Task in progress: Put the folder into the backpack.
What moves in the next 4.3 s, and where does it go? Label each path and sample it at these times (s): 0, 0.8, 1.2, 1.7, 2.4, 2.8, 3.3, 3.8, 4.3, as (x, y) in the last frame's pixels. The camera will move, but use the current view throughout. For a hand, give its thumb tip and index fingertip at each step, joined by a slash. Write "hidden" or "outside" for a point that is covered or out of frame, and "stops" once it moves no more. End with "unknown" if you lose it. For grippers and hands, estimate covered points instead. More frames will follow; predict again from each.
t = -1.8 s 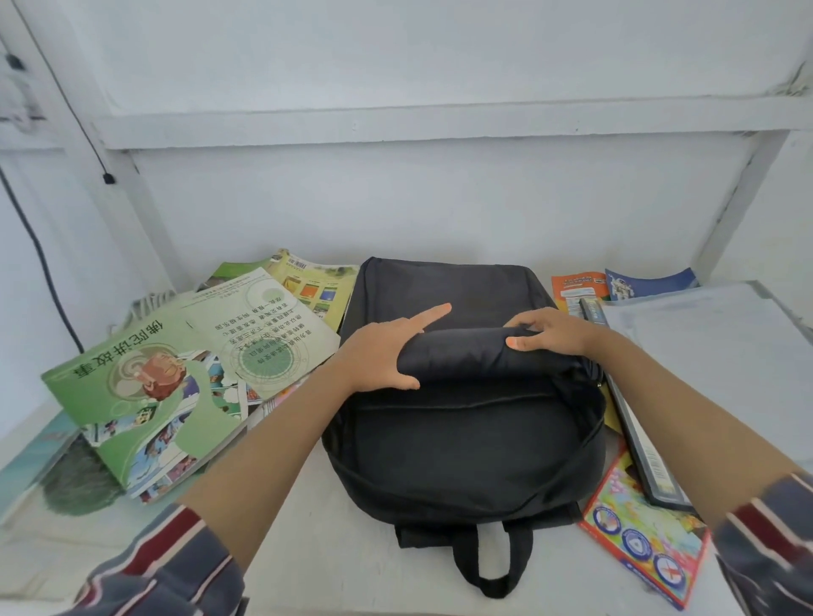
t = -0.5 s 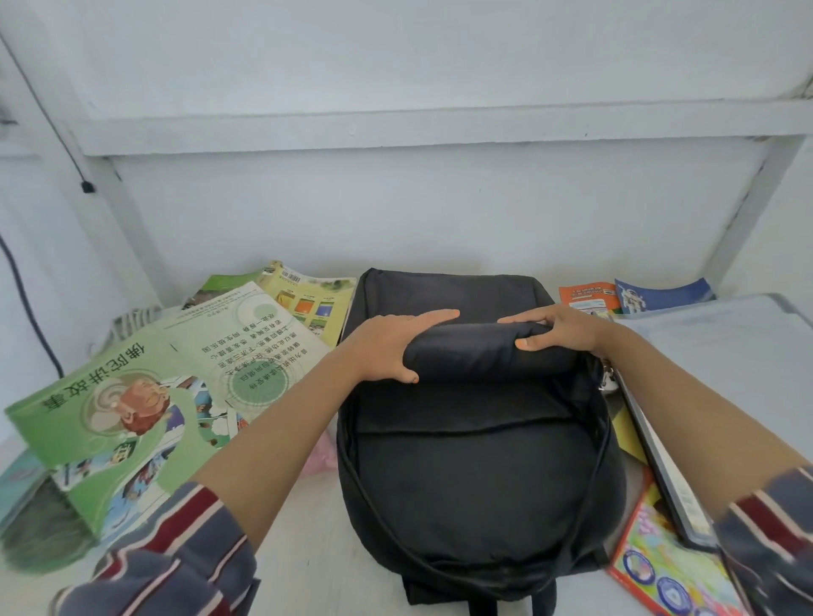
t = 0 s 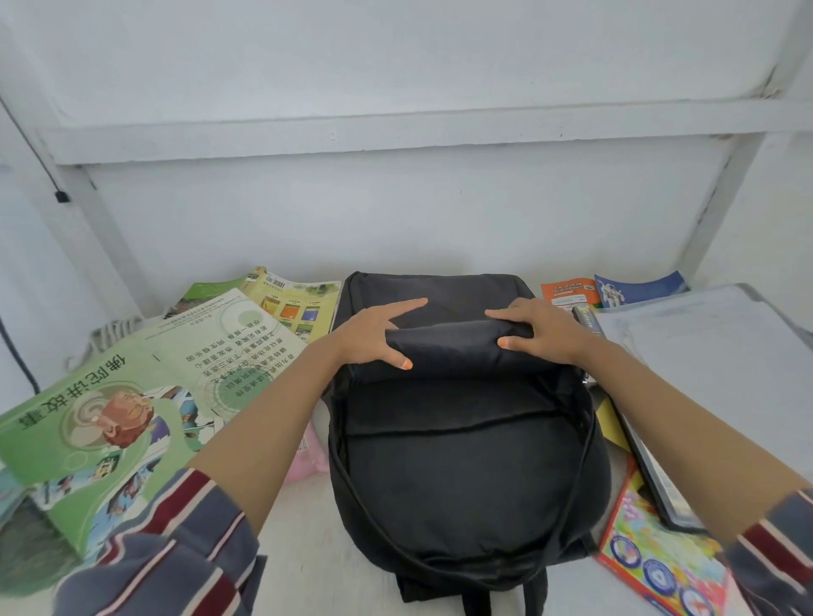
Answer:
black backpack: (460, 425) (457, 418) (458, 419) (457, 414) (455, 414) (447, 412) (443, 409) stops
clear folder with papers: (718, 387) (718, 387) (718, 387) (718, 387) (718, 387) (718, 387) (743, 408) (745, 405) (750, 413)
left hand: (411, 366)/(428, 299) (442, 397)/(461, 359) (427, 430)/(460, 368) (425, 394)/(458, 385) (433, 415)/(455, 384) (432, 398)/(453, 369) (431, 391)/(452, 373) (428, 393)/(452, 386) (425, 397)/(447, 390)
right hand: (499, 338)/(485, 309) (502, 341)/(489, 315) (503, 348)/(493, 318) (509, 361)/(498, 329) (510, 359)/(499, 326) (720, 335)/(746, 301) outside outside outside

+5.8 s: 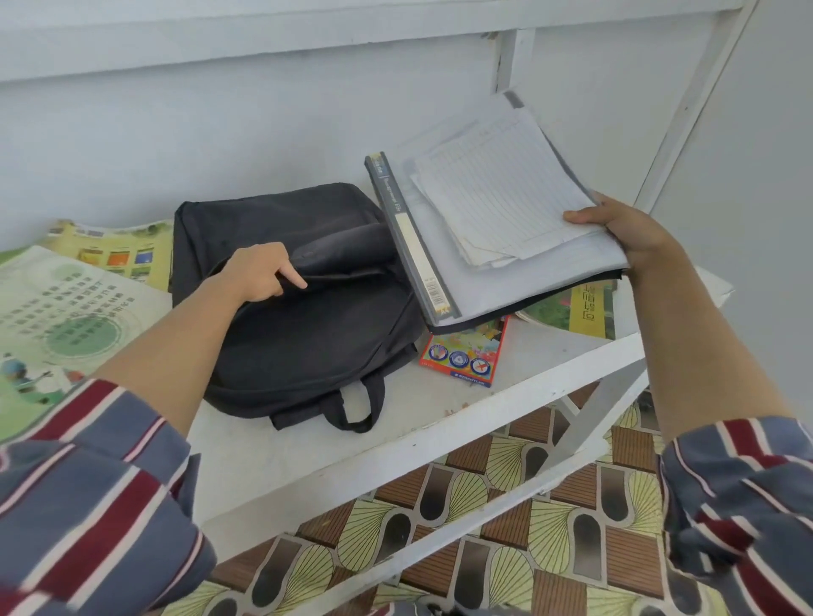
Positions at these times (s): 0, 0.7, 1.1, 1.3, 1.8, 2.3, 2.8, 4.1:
black backpack: (305, 298) (254, 294) (279, 281) (282, 278) (286, 282) (286, 284) (292, 286) (298, 287)
clear folder with papers: (493, 213) (394, 358) (359, 401) (337, 381) (330, 362) (318, 369) (322, 348) (317, 320)
left hand: (280, 287)/(302, 281) (279, 285)/(288, 262) (274, 265)/(298, 255) (274, 265)/(298, 254) (275, 268)/(301, 258) (276, 271)/(301, 261) (275, 274)/(302, 265) (276, 284)/(310, 278)
right hand: (562, 218)/(546, 201) (498, 361)/(477, 339) (454, 377)/(435, 357) (429, 357)/(416, 362) (384, 333)/(416, 304) (333, 464)/(292, 402) (328, 430)/(296, 385) (313, 373)/(287, 340)

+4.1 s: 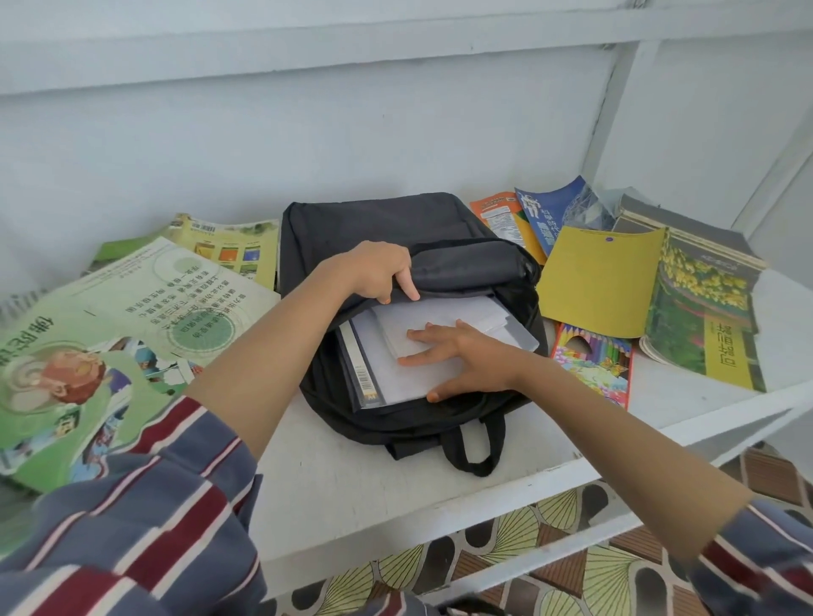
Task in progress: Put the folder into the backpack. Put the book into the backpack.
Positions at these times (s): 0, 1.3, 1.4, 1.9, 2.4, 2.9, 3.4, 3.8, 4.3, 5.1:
black backpack: (406, 298) (407, 299) (407, 298) (408, 296) (409, 296) (409, 301) (407, 305) (406, 313) (386, 309) (386, 309)
clear folder with papers: (429, 337) (420, 328) (420, 327) (418, 320) (418, 318) (403, 338) stops
book with yellow tulip cover: (658, 292) (658, 292) (658, 292) (658, 292) (658, 292) (658, 292) (658, 292) (658, 292) (658, 292) (705, 298)
left hand: (386, 294)/(418, 291) (386, 289)/(432, 268) (388, 288)/(432, 266) (385, 285)/(431, 263) (381, 283)/(430, 264) (411, 285)/(432, 271) (403, 280)/(411, 249) (474, 249)/(481, 228) (651, 285)/(639, 253) (683, 303)/(661, 240)
right hand: (423, 392)/(396, 353) (430, 372)/(402, 337) (430, 370)/(401, 339) (423, 360)/(399, 332) (424, 356)/(400, 328) (471, 256)/(456, 236) (460, 262)/(447, 242) (511, 252)/(498, 227) (689, 245)/(635, 227) (676, 238)/(666, 236)

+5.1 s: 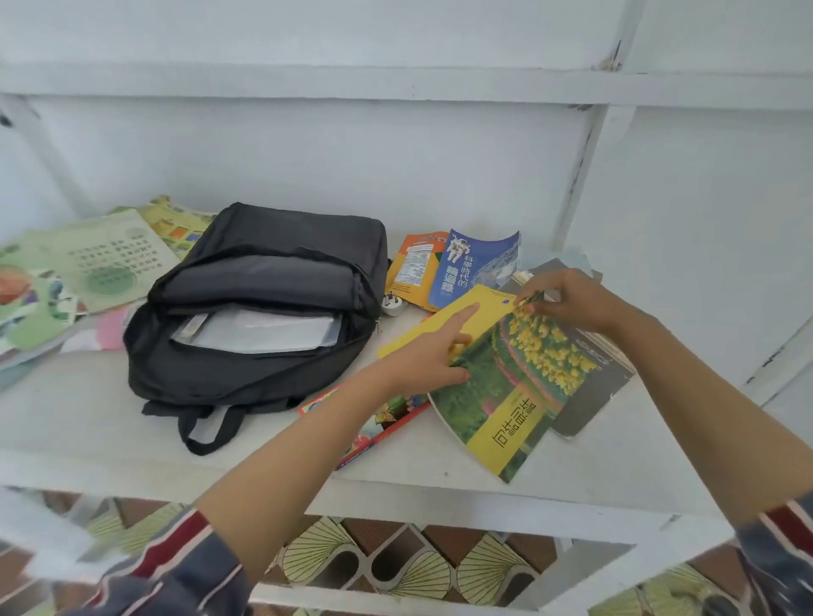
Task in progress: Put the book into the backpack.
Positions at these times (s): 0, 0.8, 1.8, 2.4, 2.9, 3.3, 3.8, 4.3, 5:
black backpack: (267, 305) (267, 305) (267, 305) (280, 304) (300, 300) (292, 306) (299, 309) (306, 313) (317, 321)
book with yellow tulip cover: (495, 375) (474, 296) (315, 355) (262, 378) (266, 350) (290, 318) (283, 313) (278, 303) (284, 297)
left hand: (470, 372)/(477, 305) (396, 263)/(392, 223) (252, 291)/(272, 280) (237, 295)/(266, 295) (244, 258)/(281, 260) (243, 256)/(279, 255) (247, 258)/(277, 252) (244, 257)/(275, 249) (242, 270)/(272, 263)
right hand: (525, 310)/(514, 305) (530, 239)/(524, 227) (360, 368)/(361, 331) (306, 396)/(322, 358) (308, 369)/(330, 341) (301, 328)/(348, 320) (282, 343)/(330, 308) (299, 330)/(304, 311) (302, 307)/(311, 296)

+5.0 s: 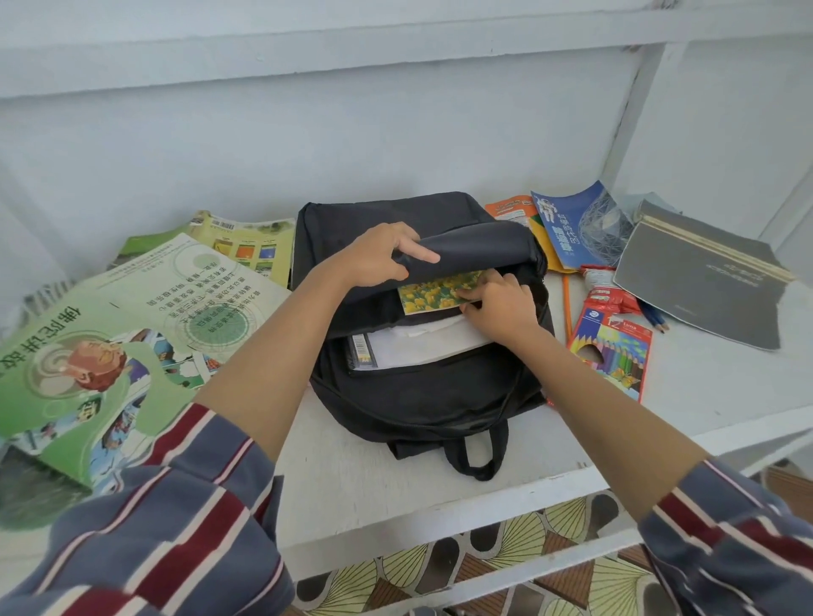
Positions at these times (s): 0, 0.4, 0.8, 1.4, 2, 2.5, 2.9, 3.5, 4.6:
black backpack: (419, 315) (410, 314) (370, 299) (370, 299) (370, 299) (370, 299) (370, 299) (370, 299) (406, 299)
book with yellow tulip cover: (441, 292) (457, 300) stops
dark gray book: (706, 273) (706, 273) (706, 273) (690, 274) (707, 259) (755, 216) (771, 208) (618, 280) (505, 339)
left hand: (402, 272)/(434, 256) (477, 279)/(485, 271) (638, 256)/(637, 225) (655, 237)/(638, 209) (667, 208)/(661, 187) (685, 179)/(690, 162) (689, 157)/(686, 128) (559, 254)/(565, 219) (414, 293)/(430, 261)
right hand: (464, 298)/(458, 285) (546, 304)/(530, 288) (735, 281)/(729, 257) (782, 283)/(786, 254) (812, 246)/(810, 231) outside outside (686, 272)/(698, 249) (568, 335)/(572, 306)

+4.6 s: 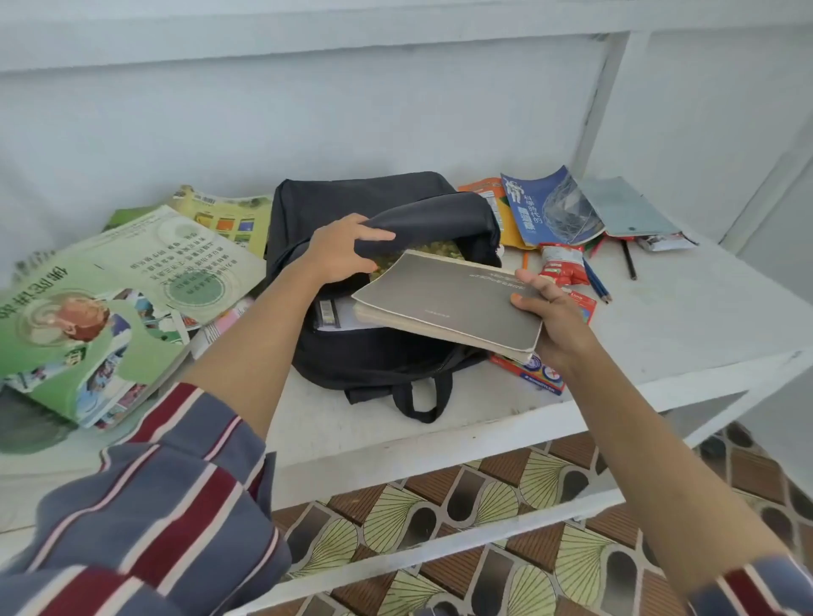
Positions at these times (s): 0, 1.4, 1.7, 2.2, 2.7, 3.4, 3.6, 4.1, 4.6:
dark gray book: (455, 302) (408, 262) (407, 258) (403, 263) (418, 270) stops
blue astronaut book: (584, 210) (584, 210) (584, 210) (584, 210) (584, 210) (584, 210) (584, 210) (626, 181) (621, 183)
left hand: (376, 261)/(392, 232) (385, 234)/(391, 210) (384, 235)/(391, 212) (380, 242)/(390, 219) (442, 214)/(439, 222) (599, 211)/(579, 193) (610, 214)/(582, 196) (613, 222)/(590, 195) (602, 222)/(583, 189)
right hand: (508, 297)/(512, 271) (400, 292)/(404, 270) (398, 275)/(405, 257) (402, 273)/(405, 253) (506, 262)/(498, 256) (618, 198)/(606, 183) (608, 189)/(592, 171) (588, 178)/(564, 164) (574, 176)/(558, 172)

